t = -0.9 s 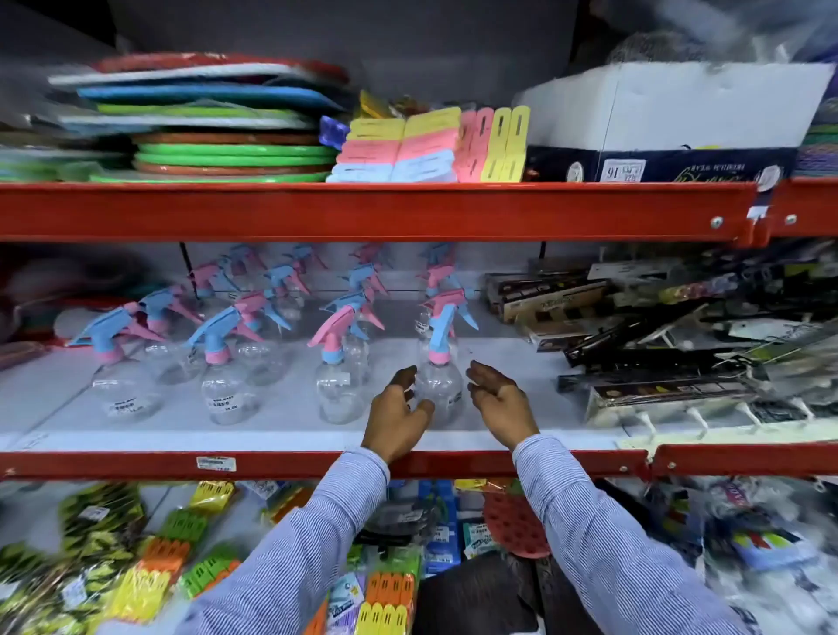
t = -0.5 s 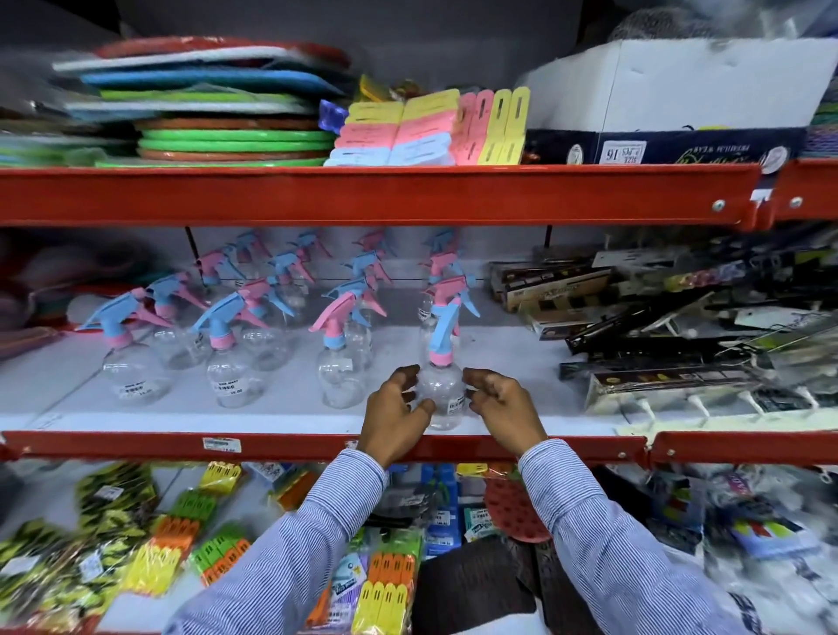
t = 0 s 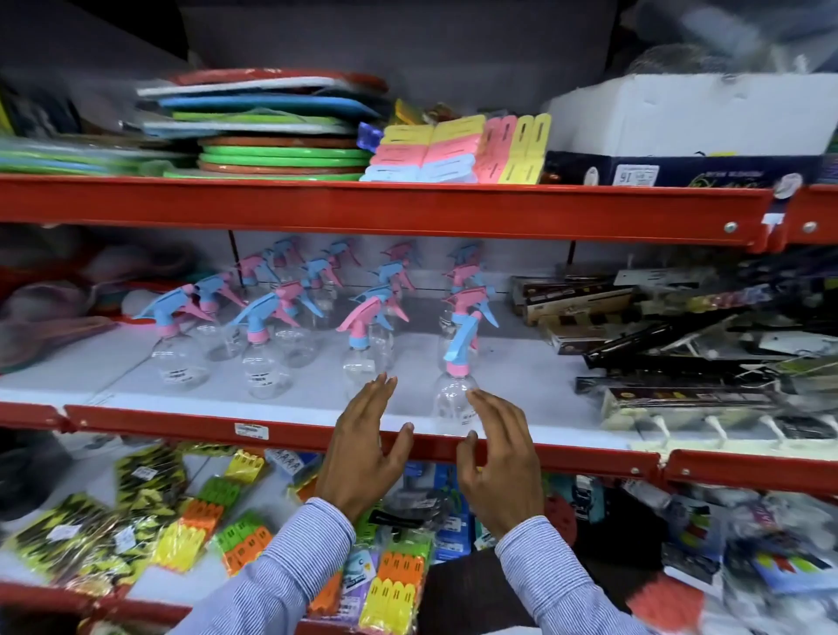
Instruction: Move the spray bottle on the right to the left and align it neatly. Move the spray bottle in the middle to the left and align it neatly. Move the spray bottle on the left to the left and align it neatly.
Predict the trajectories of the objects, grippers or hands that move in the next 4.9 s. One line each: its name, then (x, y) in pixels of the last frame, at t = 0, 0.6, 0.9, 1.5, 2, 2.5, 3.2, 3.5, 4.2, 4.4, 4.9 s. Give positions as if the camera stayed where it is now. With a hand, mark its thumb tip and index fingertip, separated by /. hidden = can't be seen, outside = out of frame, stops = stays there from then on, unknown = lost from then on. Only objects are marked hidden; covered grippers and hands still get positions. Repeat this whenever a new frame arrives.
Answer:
clear spray bottle with pink head: (360, 352) (360, 352) (361, 353) (356, 374) stops
clear spray bottle with blue head: (261, 348) (261, 348) (261, 348) (261, 348) (261, 348) (261, 348) (252, 367) stops
clear spray bottle with blue head: (173, 340) (173, 340) (173, 340) (173, 340) (173, 340) (173, 340) (173, 340) (173, 340) (173, 340) (169, 341) (161, 359)
left hand: (411, 425)/(394, 376) (334, 400)/(320, 352) (337, 383)/(343, 352) (328, 409)/(331, 373) (248, 428)/(232, 376) (231, 393)/(224, 352) (210, 404)/(227, 371) (176, 418)/(175, 370) (137, 378)/(134, 345) (135, 376)/(150, 343) (107, 390)/(119, 356)
right hand: (472, 434)/(471, 393) (360, 393)/(386, 353) (380, 390)/(380, 358) (377, 417)/(385, 380) (291, 440)/(291, 384) (267, 387)/(290, 347) (263, 407)/(279, 370) (226, 418)/(245, 369) (176, 374)/(201, 341) (179, 376)/(191, 348) (170, 389)/(194, 359)

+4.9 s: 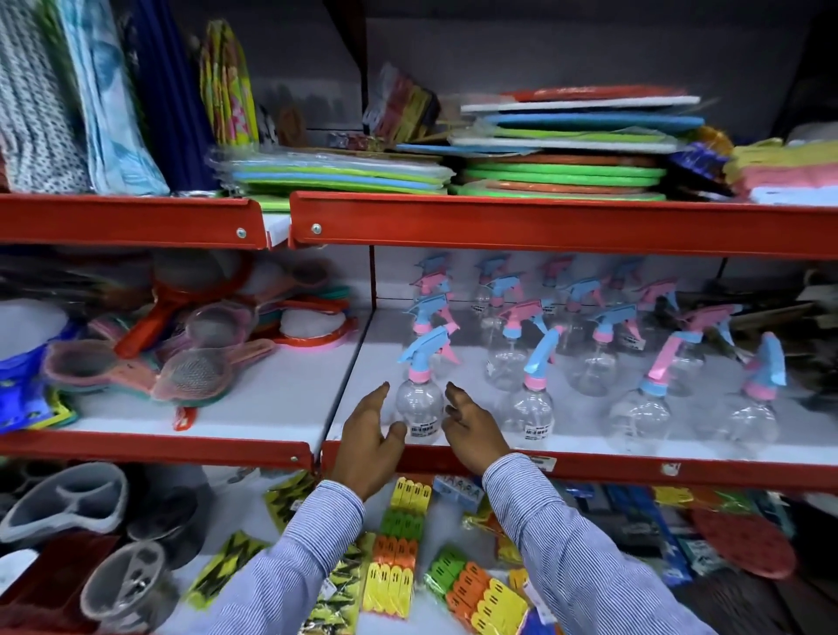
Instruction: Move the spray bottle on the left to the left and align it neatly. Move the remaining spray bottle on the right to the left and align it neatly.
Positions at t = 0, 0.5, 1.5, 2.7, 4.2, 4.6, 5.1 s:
left hand: (400, 423)/(388, 385) (408, 426)/(406, 393) (545, 444)/(523, 411) (565, 439)/(558, 403) (657, 444)/(621, 403) (703, 452)/(682, 407) (791, 460)/(754, 412)
right hand: (446, 419)/(447, 385) (446, 428)/(446, 398) (560, 415)/(548, 391) (631, 453)/(616, 425) (683, 437)/(666, 416) (755, 458)/(738, 429) (789, 437)/(770, 397)

